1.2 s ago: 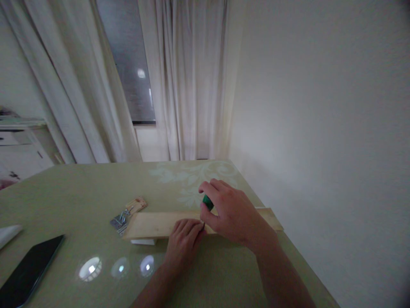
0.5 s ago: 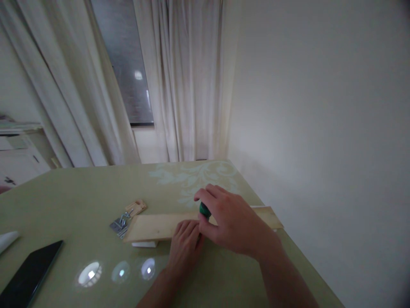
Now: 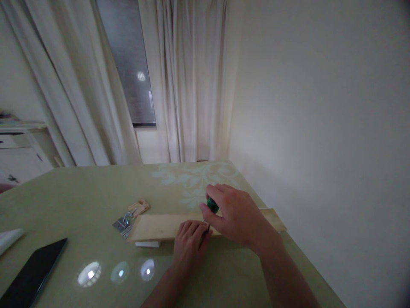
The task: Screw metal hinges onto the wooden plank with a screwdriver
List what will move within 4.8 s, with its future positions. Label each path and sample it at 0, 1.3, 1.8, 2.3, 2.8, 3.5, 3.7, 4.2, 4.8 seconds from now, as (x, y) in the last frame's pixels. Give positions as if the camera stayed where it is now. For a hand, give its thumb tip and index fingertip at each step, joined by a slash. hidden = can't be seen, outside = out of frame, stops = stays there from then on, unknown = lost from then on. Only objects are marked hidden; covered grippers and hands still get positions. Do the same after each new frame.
right hand: (202, 204)/(209, 202) (204, 200)/(214, 201) (207, 200)/(218, 203) (212, 199)/(220, 204) (208, 203)/(219, 205) (206, 205)/(212, 205) (208, 207)/(208, 203) (205, 198)/(217, 202) (206, 203)/(207, 202)

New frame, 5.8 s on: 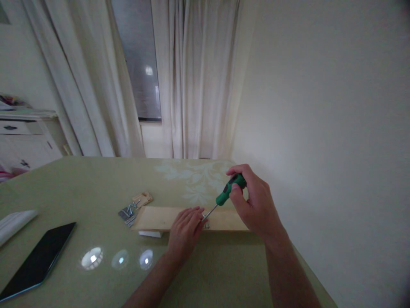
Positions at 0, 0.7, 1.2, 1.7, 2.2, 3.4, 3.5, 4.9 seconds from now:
green-handled screwdriver: (224, 197) (234, 212) (235, 213) (243, 212) (247, 211) (249, 215) (248, 212) (246, 215)
left hand: (206, 219)/(207, 215) (127, 206)/(126, 206) (130, 205)/(131, 205) (132, 202)/(132, 202) (134, 202)/(134, 202) (199, 225)/(205, 216) (206, 230)/(213, 223) (200, 260)/(199, 259)
right hand: (233, 186)/(228, 175) (245, 221)/(245, 213) (248, 223)/(238, 212) (251, 219)/(248, 214) (289, 228)/(252, 205) (297, 238)/(254, 206) (294, 235)/(255, 207) (251, 222)/(247, 210)

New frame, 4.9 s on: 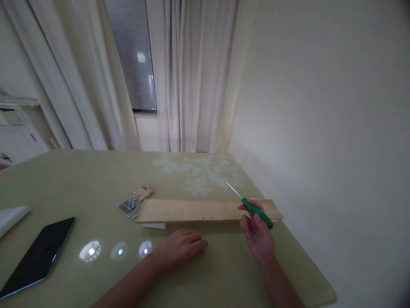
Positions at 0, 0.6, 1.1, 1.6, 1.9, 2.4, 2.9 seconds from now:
green-handled screwdriver: (250, 206) (241, 212) (220, 222) (147, 186) (104, 196) (116, 196) (115, 199)
white support block: (268, 221) (268, 221) (268, 221) (268, 221) (268, 221) (262, 221) (250, 206)
left hand: (204, 249)/(203, 248) (128, 195)/(130, 195) (130, 190)/(134, 181) (141, 191)/(145, 185) (101, 204)/(103, 202) (112, 196)/(111, 197) (155, 247)/(168, 214)
right hand: (255, 212)/(250, 202) (239, 221)/(237, 208) (215, 238)/(213, 219) (210, 232)/(212, 210) (258, 219)/(257, 207) (271, 222)/(254, 198) (253, 208)/(241, 193)

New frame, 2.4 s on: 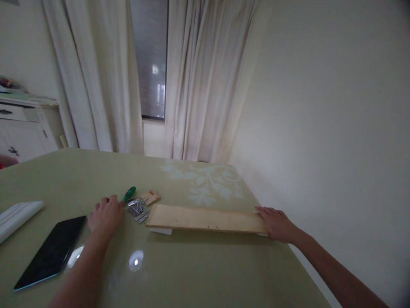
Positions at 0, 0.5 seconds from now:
white support block: (263, 234) (251, 219)
left hand: (123, 198)/(120, 199) (160, 252)/(173, 220)
right hand: (272, 236)/(255, 211) (254, 221)/(243, 205)

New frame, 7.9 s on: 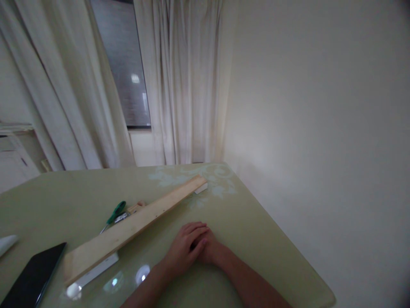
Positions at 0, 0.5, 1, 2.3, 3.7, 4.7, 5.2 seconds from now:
long wooden plank: (148, 216) (148, 216) (155, 211) (209, 219) (195, 222) stops
small metal hinge: hidden hidden hidden hidden (122, 223) (121, 224) (129, 199)
white support block: (97, 270) (97, 270) (99, 273) (149, 244) (138, 246) stops
white support block: (202, 188) (202, 188) (197, 190) (260, 228) (254, 229) stops
left hand: (206, 241)/(210, 230) (206, 241)/(210, 227) (127, 242)/(124, 211) (164, 247)/(178, 211) (115, 220)/(116, 223) (119, 215)/(118, 220) (126, 205)/(127, 204)
right hand: (185, 248)/(178, 240) (185, 247)/(179, 242) (201, 198)/(192, 182) (269, 237)/(254, 212) (177, 281)/(182, 276) (176, 279)/(181, 273) (174, 278)/(176, 270)

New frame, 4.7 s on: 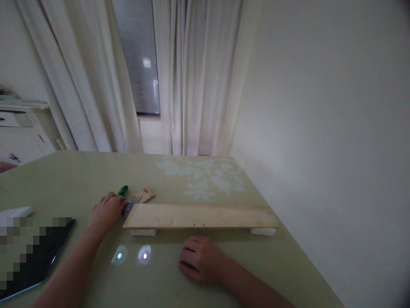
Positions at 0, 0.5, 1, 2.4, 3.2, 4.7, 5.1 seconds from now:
small metal hinge: (127, 208) (136, 185) (204, 225) (206, 227) (205, 229) (206, 226) (208, 226)
left hand: (126, 199)/(125, 204) (133, 190)/(134, 189) (202, 227)/(201, 227) (203, 233)/(208, 224) (207, 236)/(207, 228) (203, 231)/(207, 226) (202, 233)/(208, 226)
right hand: (178, 269)/(184, 263) (177, 268)/(180, 260) (208, 236)/(205, 224) (208, 231)/(208, 225) (209, 236)/(208, 230) (211, 232)/(212, 230) (211, 230)/(213, 230)

